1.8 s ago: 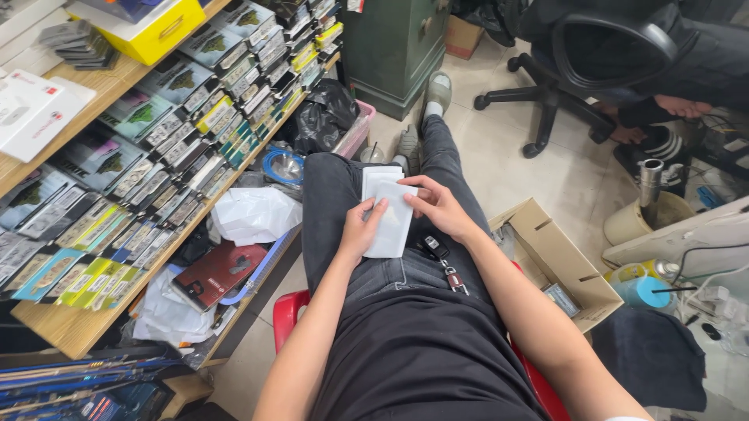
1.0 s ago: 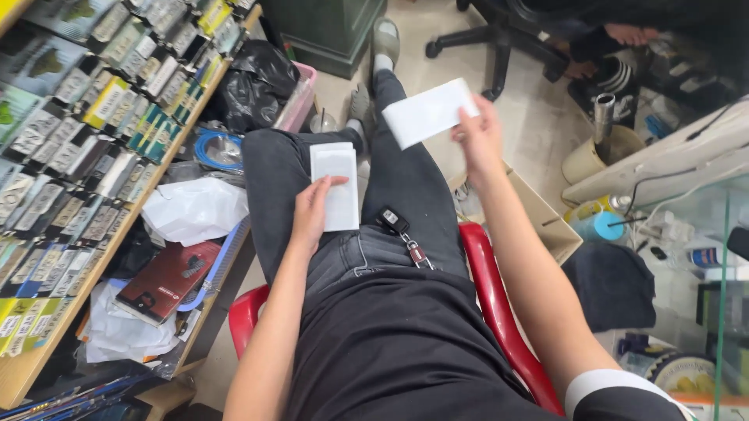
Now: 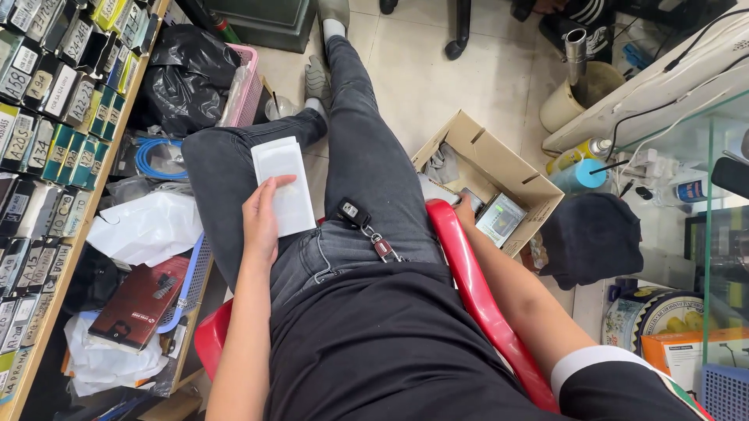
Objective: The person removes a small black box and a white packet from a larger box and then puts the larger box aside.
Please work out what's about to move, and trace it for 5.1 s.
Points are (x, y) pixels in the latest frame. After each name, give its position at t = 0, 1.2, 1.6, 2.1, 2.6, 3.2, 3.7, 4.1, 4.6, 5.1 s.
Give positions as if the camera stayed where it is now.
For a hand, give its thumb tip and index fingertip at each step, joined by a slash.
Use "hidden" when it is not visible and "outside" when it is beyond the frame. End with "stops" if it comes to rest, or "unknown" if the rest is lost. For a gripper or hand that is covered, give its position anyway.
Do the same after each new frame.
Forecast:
white paper sleeve: (284, 187) (301, 197) (306, 188) (300, 190) (303, 192) (303, 192) (302, 191) (294, 187) (296, 204) (289, 204)
black screen protector with gold logo: hidden hidden hidden hidden hidden (317, 144) (335, 115) (345, 111) (306, 155) (288, 155)
left hand: (272, 180)/(295, 176) (290, 194)/(274, 170) (288, 186)/(292, 179) (294, 188)/(289, 178) (297, 193)/(291, 182) (299, 195)/(300, 187) (297, 193)/(301, 187) (284, 188)/(290, 181) (292, 188)/(297, 181) (277, 184)/(288, 181)
right hand: (447, 207)/(458, 193) (307, 161)/(305, 134) (304, 151)/(305, 139) (302, 155)/(304, 143) (318, 144)/(312, 157) (325, 125)/(328, 136) (341, 109)/(343, 125) (367, 92)/(364, 111) (329, 125)/(329, 101) (299, 163)/(277, 149)

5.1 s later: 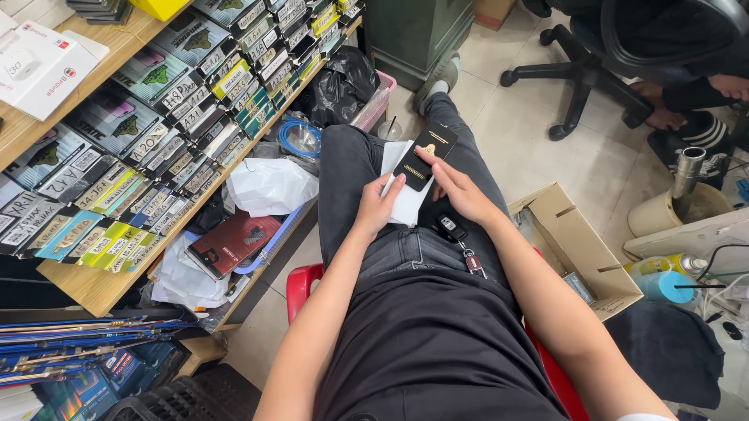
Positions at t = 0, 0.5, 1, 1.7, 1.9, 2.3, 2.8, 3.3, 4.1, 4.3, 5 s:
right hand: (435, 165)/(419, 150) (446, 154)/(427, 142) (420, 178)/(406, 162) (418, 187)/(406, 164) (421, 180)/(407, 165) (433, 160)/(431, 133) (436, 157)/(440, 127) (409, 191)/(396, 169) (413, 187)/(398, 169) (416, 191)/(399, 181) (441, 156)/(451, 126)

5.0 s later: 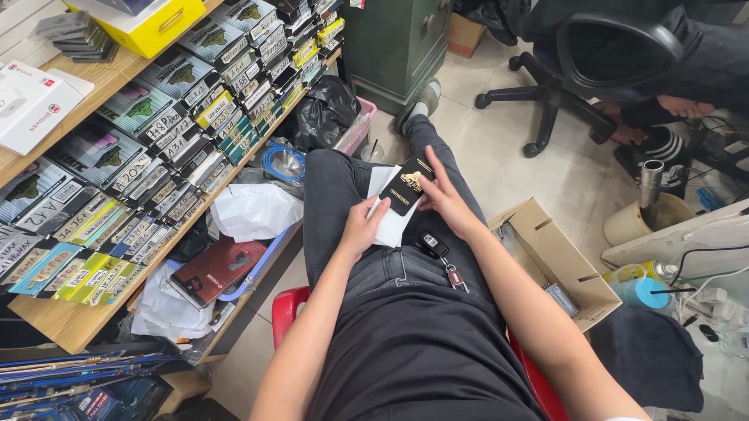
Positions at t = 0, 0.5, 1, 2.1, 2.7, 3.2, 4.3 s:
black screen protector with gold logo: (411, 184) (413, 184) (412, 181) (398, 172) (412, 184) stops
left hand: (396, 200)/(400, 204) (394, 202)/(399, 204) (394, 199)/(399, 199) (382, 191)/(389, 198) (399, 201)/(401, 201) stops
right hand: (421, 178)/(429, 149) (409, 187)/(404, 163) (399, 208)/(384, 192) (400, 211)/(385, 207) (420, 177)/(428, 149) (401, 201)/(387, 187) (413, 181)/(417, 151)

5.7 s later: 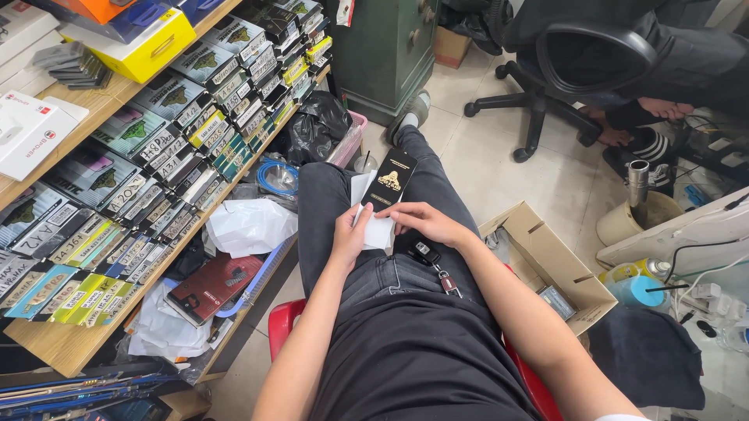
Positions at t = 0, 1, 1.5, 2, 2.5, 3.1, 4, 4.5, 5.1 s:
white paper sleeve: (377, 221) (384, 229) (384, 226) (390, 230) (388, 230) (390, 232) (388, 235) (387, 235) (387, 229)
black screen protector with gold logo: (389, 182) (404, 192) (401, 191) (402, 198) (425, 172) (418, 174) (405, 192) (396, 193) (398, 190)
stack of white paper sleeves: (358, 192) (370, 195) stops
right hand: (389, 213)/(377, 215) (389, 211)/(374, 204) (420, 176)/(433, 157) (405, 184)/(398, 190) (437, 168)/(432, 179) (432, 171)/(425, 178) (414, 182)/(411, 174) (408, 190)/(401, 180) (404, 197)/(399, 185)

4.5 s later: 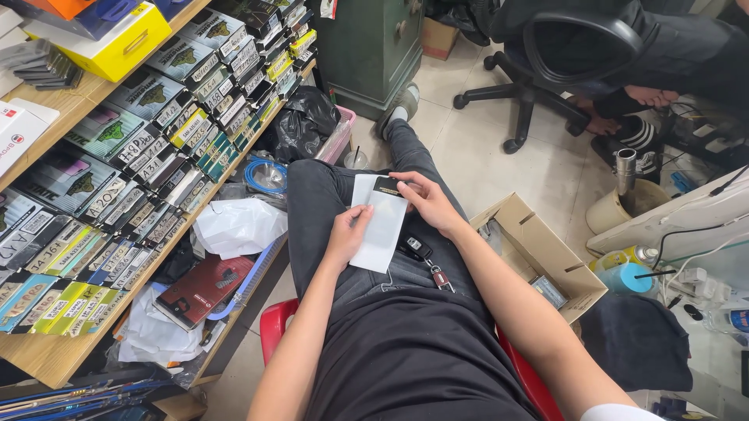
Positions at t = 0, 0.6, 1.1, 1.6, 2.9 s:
white paper sleeve: (379, 232) (380, 225) (386, 217) (513, 185) hidden
stack of white paper sleeves: (363, 194) (363, 195) (366, 198) (374, 215) (376, 217)
right hand: (399, 186)/(392, 175) (395, 192)/(390, 181) (398, 193)/(394, 181) (536, 187)/(548, 174) (491, 175)/(488, 168)

